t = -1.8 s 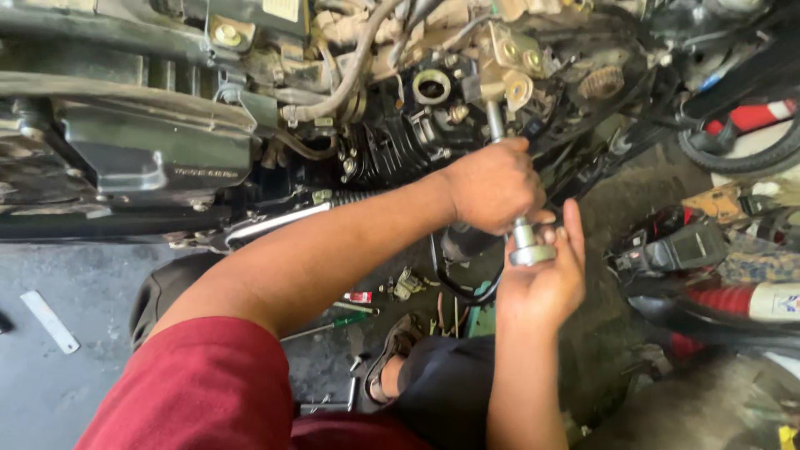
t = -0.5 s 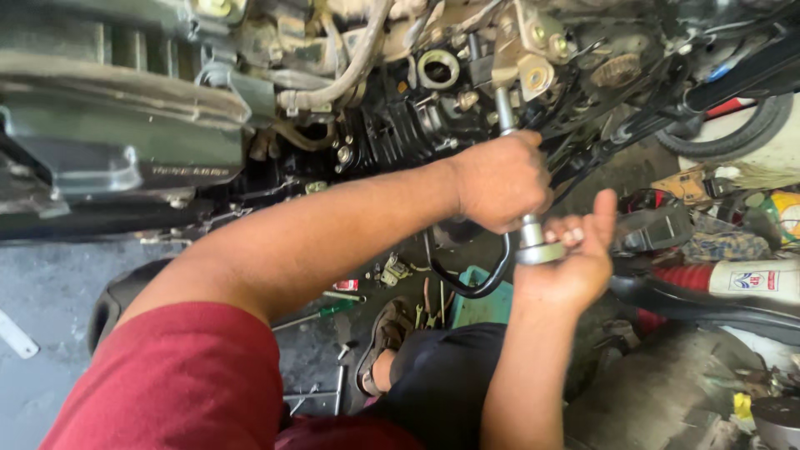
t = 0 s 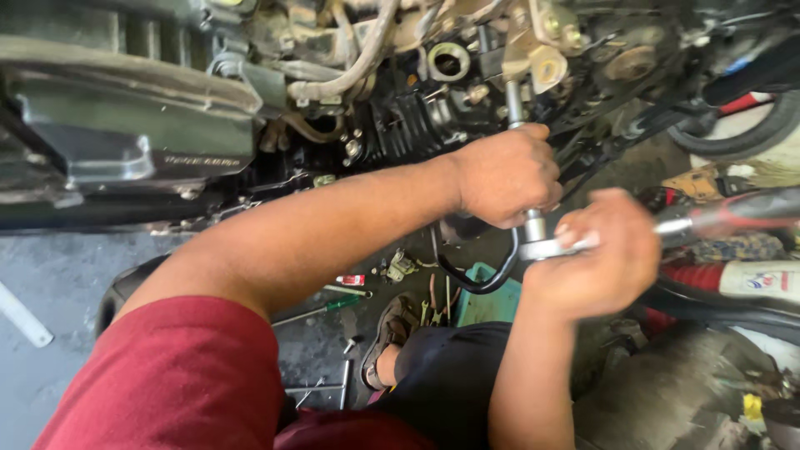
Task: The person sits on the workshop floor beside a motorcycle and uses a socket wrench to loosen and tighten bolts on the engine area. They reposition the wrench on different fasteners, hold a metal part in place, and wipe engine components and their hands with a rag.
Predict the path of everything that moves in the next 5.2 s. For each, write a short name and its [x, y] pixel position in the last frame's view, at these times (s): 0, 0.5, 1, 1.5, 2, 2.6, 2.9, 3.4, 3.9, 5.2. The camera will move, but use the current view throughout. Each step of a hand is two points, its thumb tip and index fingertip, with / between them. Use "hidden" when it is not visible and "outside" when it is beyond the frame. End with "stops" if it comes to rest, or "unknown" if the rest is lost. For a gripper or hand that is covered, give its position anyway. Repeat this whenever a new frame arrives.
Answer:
ratchet wrench with red and black handle: [669, 228] [483, 237] [648, 220] [635, 224] [608, 234] [614, 234] [509, 225] [673, 219] [601, 233] [669, 218]
chrome extension bar with socket: [524, 162] [518, 144] [528, 163] [529, 162] [527, 162] [531, 162] [523, 138] [530, 161] stops
right hand: [605, 220]/[605, 206] [523, 233]/[509, 224] [575, 220]/[565, 213] [621, 212]/[624, 207] [623, 216]/[626, 212] [635, 217]/[642, 214] [544, 231]/[536, 216] [622, 217]/[609, 215] [624, 212]/[632, 208] [622, 209]/[612, 204]

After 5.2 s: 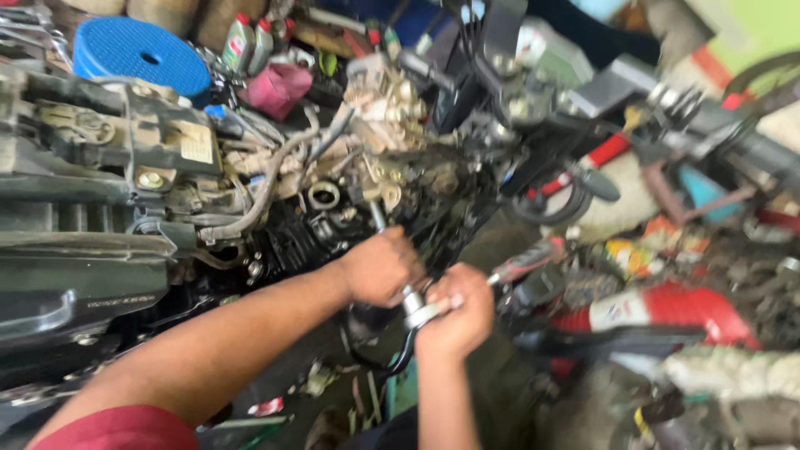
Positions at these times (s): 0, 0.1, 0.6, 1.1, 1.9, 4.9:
ratchet wrench with red and black handle: [490, 280] [452, 304] [478, 289] [381, 318] [462, 294] [454, 306]
chrome extension bar with socket: [395, 255] [399, 255] [391, 261] [385, 240] [390, 255] [414, 301]
right hand: [463, 280]/[455, 277] [469, 281]/[465, 278] [434, 291]/[425, 288] [409, 314]/[396, 306] [430, 313]/[421, 305] [476, 287]/[469, 290]

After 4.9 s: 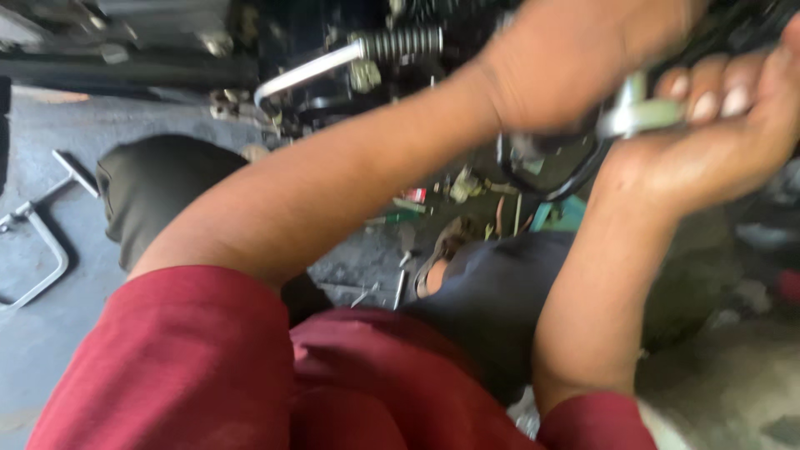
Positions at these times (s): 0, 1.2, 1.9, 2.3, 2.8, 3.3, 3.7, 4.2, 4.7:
ratchet wrench with red and black handle: [706, 106] [564, 112] [567, 93] [704, 124] outside [587, 82] [708, 118] [560, 65] outside
chrome extension bar with socket: [628, 85] outside outside outside outside outside outside outside outside
right hand: [787, 74]/[765, 78] [563, 98]/[564, 87] [585, 76]/[567, 65] [789, 72]/outside [686, 87]/[678, 53] [601, 94]/[586, 69] outside [554, 79]/[527, 63] [694, 56]/[678, 19]

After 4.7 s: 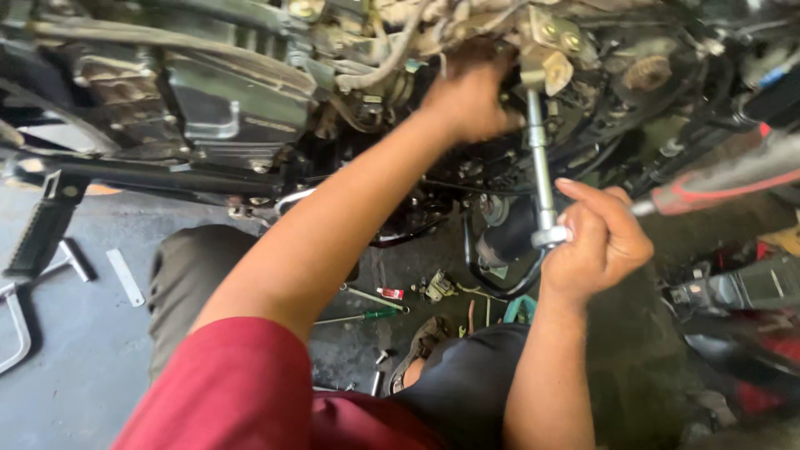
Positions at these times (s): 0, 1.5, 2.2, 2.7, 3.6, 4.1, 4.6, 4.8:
ratchet wrench with red and black handle: [650, 206] [574, 237] [658, 438] [572, 405] outside outside outside hidden
chrome extension bar with socket: [540, 159] hidden [519, 368] [463, 402] outside outside [365, 342] [324, 346]
left hand: [517, 122]/[513, 48] [446, 279]/[451, 258] [435, 346]/[446, 317] outside/[474, 426] outside outside [381, 356]/[362, 358] [345, 352]/[328, 358]
right hand: [583, 204]/[569, 184] [588, 225]/[579, 220] [616, 429]/[605, 410] [597, 426]/[544, 389] outside outside outside outside

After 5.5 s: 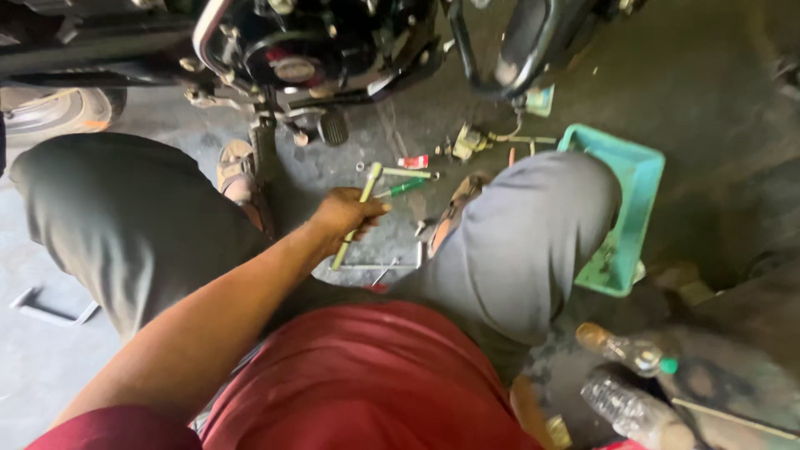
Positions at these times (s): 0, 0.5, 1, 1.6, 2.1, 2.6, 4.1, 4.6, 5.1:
chrome extension bar with socket: [356, 215] [511, 187] [413, 168] [432, 132] [404, 128] [430, 160] [416, 162] [414, 159] [419, 168]
grey striped rag: hidden [668, 216] [609, 168] [530, 126] [451, 138] [461, 161] [538, 86] [533, 92] outside
left hand: [387, 208]/[380, 211] [533, 206]/[588, 134] [432, 171]/[471, 118] [455, 144]/[466, 110] [441, 128]/[439, 118] [460, 167]/[465, 167] [442, 155]/[446, 168] [436, 155]/[439, 170] [442, 167]/[443, 179]
right hand: [509, 356]/[517, 360] [666, 263]/[670, 239] [692, 135]/[675, 111] [606, 104]/[584, 83] [458, 178]/[477, 139] [479, 171]/[482, 149] [471, 68]/[480, 53] [478, 118]/[469, 85] outside

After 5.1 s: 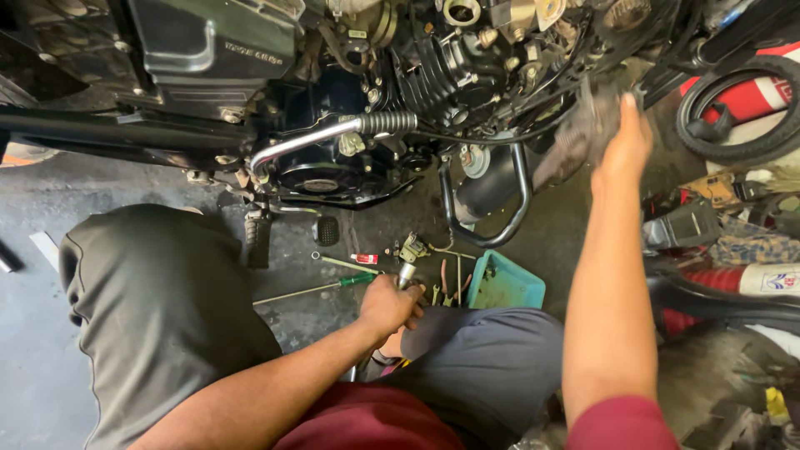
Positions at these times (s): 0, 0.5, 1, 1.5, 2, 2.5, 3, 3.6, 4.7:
chrome extension bar with socket: [400, 285] [414, 283] [405, 274] [415, 280] [422, 287] [411, 278] [423, 281] [423, 281] [429, 277]
grey striped rag: [585, 129] [585, 116] [565, 91] [605, 43] [659, 6] outside [756, 4] outside outside
left hand: [422, 288]/[418, 297] [435, 284]/[431, 290] [428, 276]/[426, 286] [433, 283]/[429, 293] [440, 290]/[436, 294] [429, 281]/[424, 288] [438, 286]/[433, 294] [438, 286]/[433, 300] [445, 284]/[438, 294]
right hand: [622, 90]/[612, 89] [614, 91]/[655, 95] [564, 101]/[588, 79] [575, 87]/[590, 66] [602, 52]/[633, 11] [624, 17]/outside outside outside outside

